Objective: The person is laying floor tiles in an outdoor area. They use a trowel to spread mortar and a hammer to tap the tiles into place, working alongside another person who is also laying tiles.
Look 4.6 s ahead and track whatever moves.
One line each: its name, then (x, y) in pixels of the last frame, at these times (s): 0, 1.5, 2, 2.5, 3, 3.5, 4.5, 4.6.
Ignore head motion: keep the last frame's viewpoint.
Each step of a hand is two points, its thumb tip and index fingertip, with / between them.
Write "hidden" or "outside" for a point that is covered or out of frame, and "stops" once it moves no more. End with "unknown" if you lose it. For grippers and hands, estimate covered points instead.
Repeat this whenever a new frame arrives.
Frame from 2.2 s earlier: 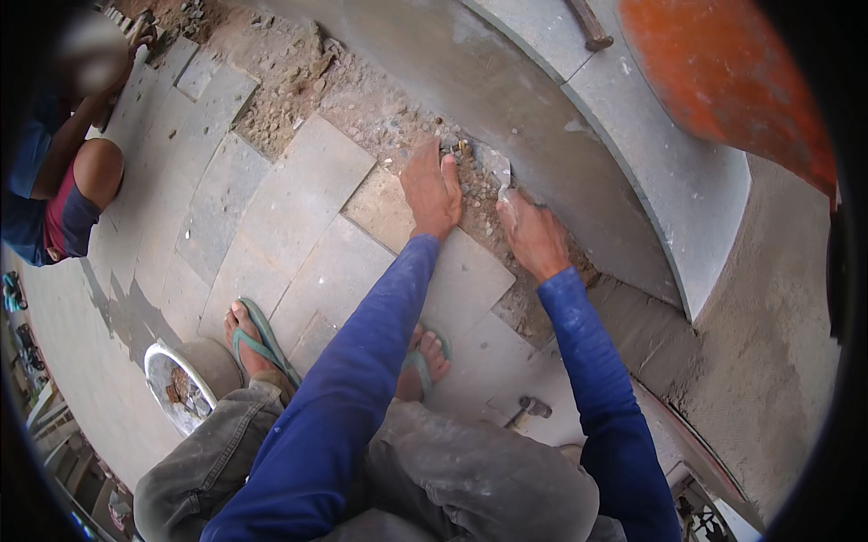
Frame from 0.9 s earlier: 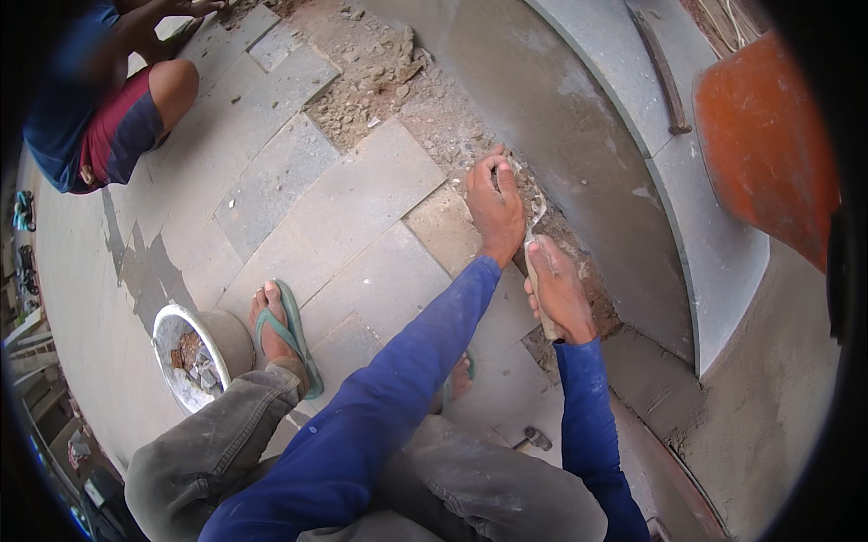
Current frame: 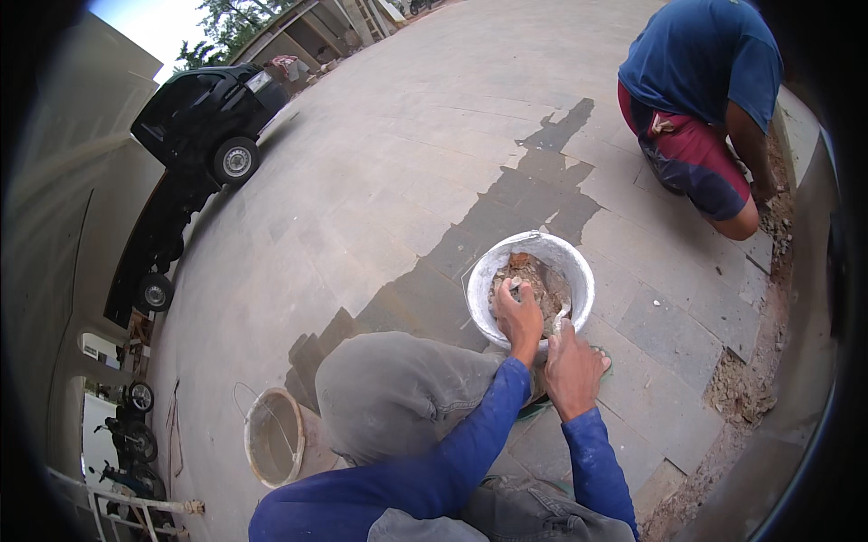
pointed trowel with wooden handle: (560, 313) outside stops
hammer with wooden handle: outside outside outside outside outside outside (661, 498) (663, 492)
steel chisel: hidden hidden hidden (725, 503) (682, 450) (677, 459) stops
left hand: (522, 284)/(504, 282) (616, 520)/(646, 509) unknown
right hand: (549, 343)/(562, 325) outside outside outside outside (560, 539)/outside (628, 496)/(644, 499) (629, 495)/(644, 499)

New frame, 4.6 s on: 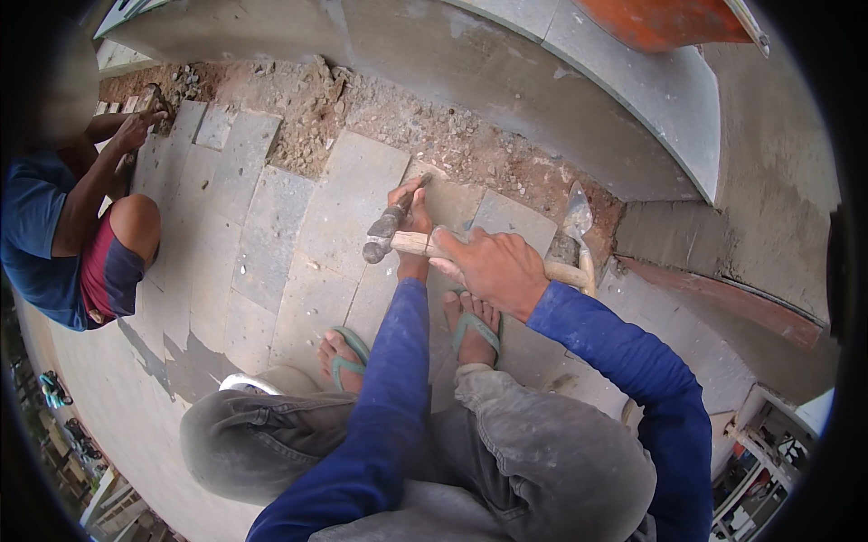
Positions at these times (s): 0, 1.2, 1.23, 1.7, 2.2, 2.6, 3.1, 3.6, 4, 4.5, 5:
hammer with wooden handle: (423, 244) (420, 284) (417, 284) (375, 282) (386, 256) (390, 289) (387, 267) (429, 287) (442, 252) (462, 241) (458, 282)
steel chisel: (412, 191) (389, 196) (387, 195) (399, 196) (402, 195) (408, 195) (401, 193) (416, 206) (420, 202) (427, 202) (427, 210)
left hand: (427, 191)/(421, 185) (401, 190)/(395, 183) (399, 189)/(394, 183) (407, 190)/(403, 183) (410, 191)/(404, 184) (407, 189)/(403, 182) (408, 190)/(404, 182) (431, 201)/(428, 193) (441, 198)/(437, 191) (447, 197)/(445, 190) (445, 204)/(442, 195)
right hand: (440, 279)/(446, 247) (435, 310)/(446, 277) (433, 311)/(443, 277) (403, 303)/(407, 264) (409, 287)/(422, 255) (414, 279)/(411, 248) (409, 286)/(424, 257) (442, 318)/(455, 283) (456, 296)/(471, 262) (470, 280)/(486, 252) (469, 285)/(482, 261)

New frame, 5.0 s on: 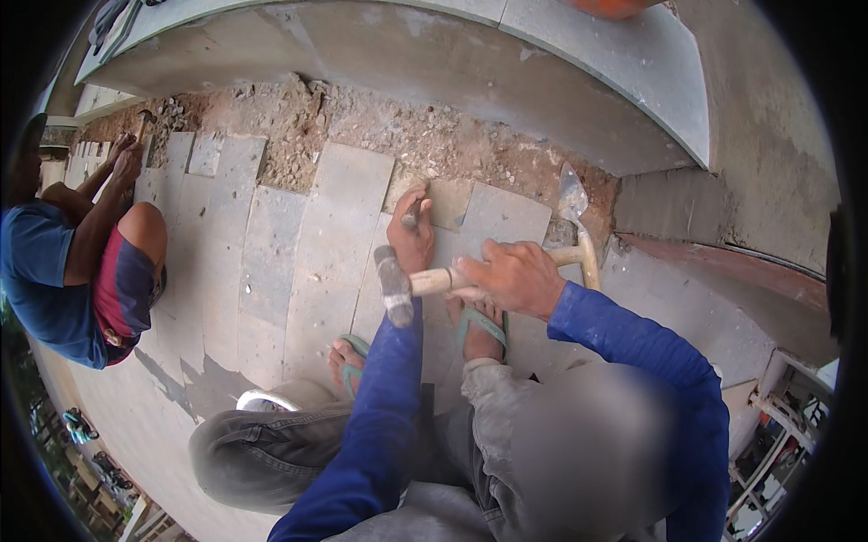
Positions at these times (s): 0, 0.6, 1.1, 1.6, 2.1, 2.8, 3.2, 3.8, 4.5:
hammer with wooden handle: (441, 280) (443, 298) (429, 280) (450, 252) (448, 297) (454, 292) (472, 270) (464, 304) (482, 294)
steel chisel: (414, 210) (413, 210) (418, 210) (428, 213) (418, 205) (436, 221) (439, 221) (439, 208) (448, 226)
left hand: (426, 202)/(421, 194) (425, 202)/(422, 196) (434, 201)/(429, 196) (440, 204)/(435, 196) (435, 199)/(431, 194) (449, 214)/(441, 206) (449, 221)/(445, 211) (452, 201)/(447, 194) (459, 210)/(453, 201)
right hand: (455, 281)/(466, 255) (460, 328)/(473, 292) (454, 296)/(471, 262) (468, 288)/(486, 263) (465, 330)/(479, 292) (472, 322)/(486, 285) (490, 297)/(507, 271) (476, 335)/(495, 302) (491, 307)/(505, 280)

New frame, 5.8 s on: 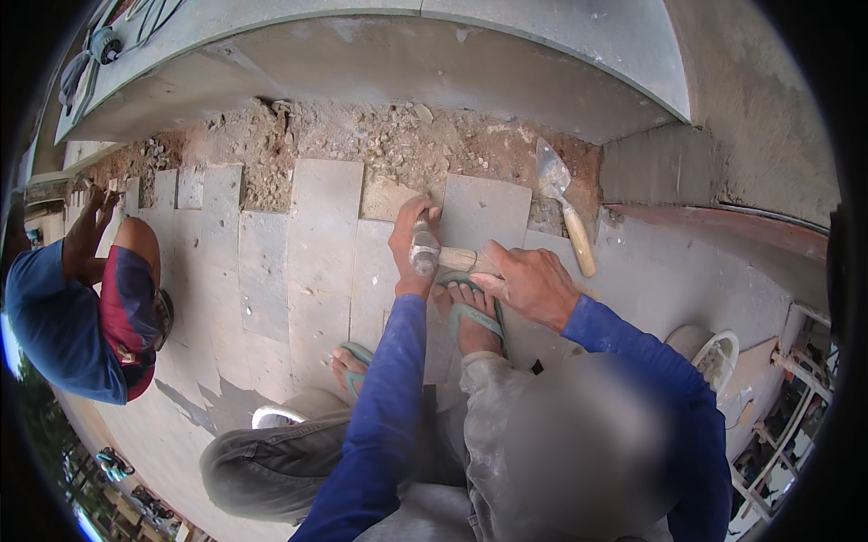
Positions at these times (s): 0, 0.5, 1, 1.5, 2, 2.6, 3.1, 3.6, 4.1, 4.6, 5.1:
hammer with wooden handle: (461, 259) (445, 297) (476, 331) (467, 295) (428, 319) (424, 257) (440, 316) (408, 308) (377, 261) (415, 251) (397, 290)
steel chisel: (425, 218) (417, 225) (434, 239) (429, 232) (379, 217) (401, 218) (406, 228) (372, 211) (371, 214) (390, 214) (358, 212)
left hand: (434, 210)/(429, 205) (433, 220)/(427, 212) (442, 224)/(437, 218) (441, 225)/(435, 216) (392, 209)/(389, 204) (414, 214)/(406, 209) (416, 219)/(411, 212) (385, 204)/(382, 200) (392, 207)/(386, 202) (402, 210)/(395, 203) (371, 205)/(367, 199)
right hand: (472, 294)/(492, 270) (460, 327)/(479, 299) (487, 328)/(502, 297) (486, 323)/(499, 295) (445, 347)/(454, 304) (440, 302)/(459, 267) (449, 316)/(468, 285) (427, 334)/(443, 299) (407, 293)/(434, 262) (428, 288)/(456, 267) (413, 318)/(437, 289)

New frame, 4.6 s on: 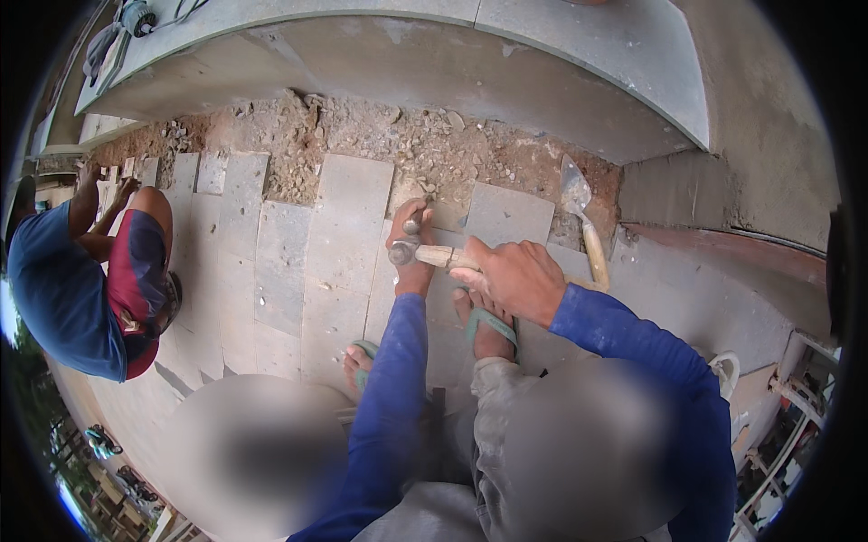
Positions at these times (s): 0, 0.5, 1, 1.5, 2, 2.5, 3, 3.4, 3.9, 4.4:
hammer with wooden handle: (442, 256) (425, 293) (381, 261) (407, 261) (387, 313) (416, 243) (403, 295) (374, 290) (388, 281) (367, 292)
steel chisel: (415, 218) (384, 214) (381, 219) (393, 218) (391, 225) (397, 211) (390, 225) (372, 214) (382, 216) (378, 223)
left hand: (427, 215)/(420, 208) (397, 208)/(394, 201) (398, 211)/(393, 204) (406, 213)/(401, 205) (407, 216)/(401, 208) (408, 209)/(404, 201) (396, 217)/(390, 210) (385, 206)/(383, 201) (397, 211)/(393, 203) (391, 215)/(387, 206)
right hand: (453, 293)/(481, 275) (439, 321)/(463, 294) (406, 294)/(427, 261) (419, 296)/(440, 267) (415, 324)/(439, 291) (436, 279)/(460, 255) (421, 314)/(449, 288) (396, 321)/(422, 289) (403, 287)/(432, 263) (393, 312)/(415, 280)

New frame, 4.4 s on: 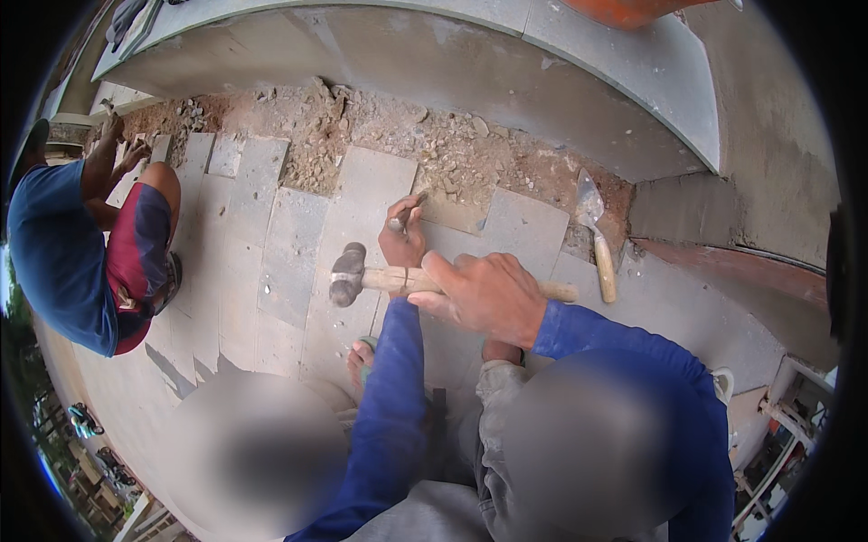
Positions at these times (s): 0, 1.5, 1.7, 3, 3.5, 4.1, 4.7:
hammer with wooden handle: (397, 279) (427, 333) (464, 270) (462, 265) (449, 319) (471, 312) (455, 311)
steel chisel: (404, 215) (426, 234) (430, 229) (431, 226) (428, 236) (427, 234) (438, 233)
left hand: (419, 209)/(415, 200) (437, 229)/(434, 221) (441, 225)/(436, 217) (440, 223)/(436, 214) (441, 225)/(436, 217) (440, 228)/(433, 220) (454, 229)/(450, 221)
right hand: (422, 302)/(446, 272) (452, 354)/(475, 319) (476, 306)/(500, 280) (479, 291)/(505, 274) (470, 314)/(491, 287) (484, 336)/(491, 304) (477, 324)/(491, 287)

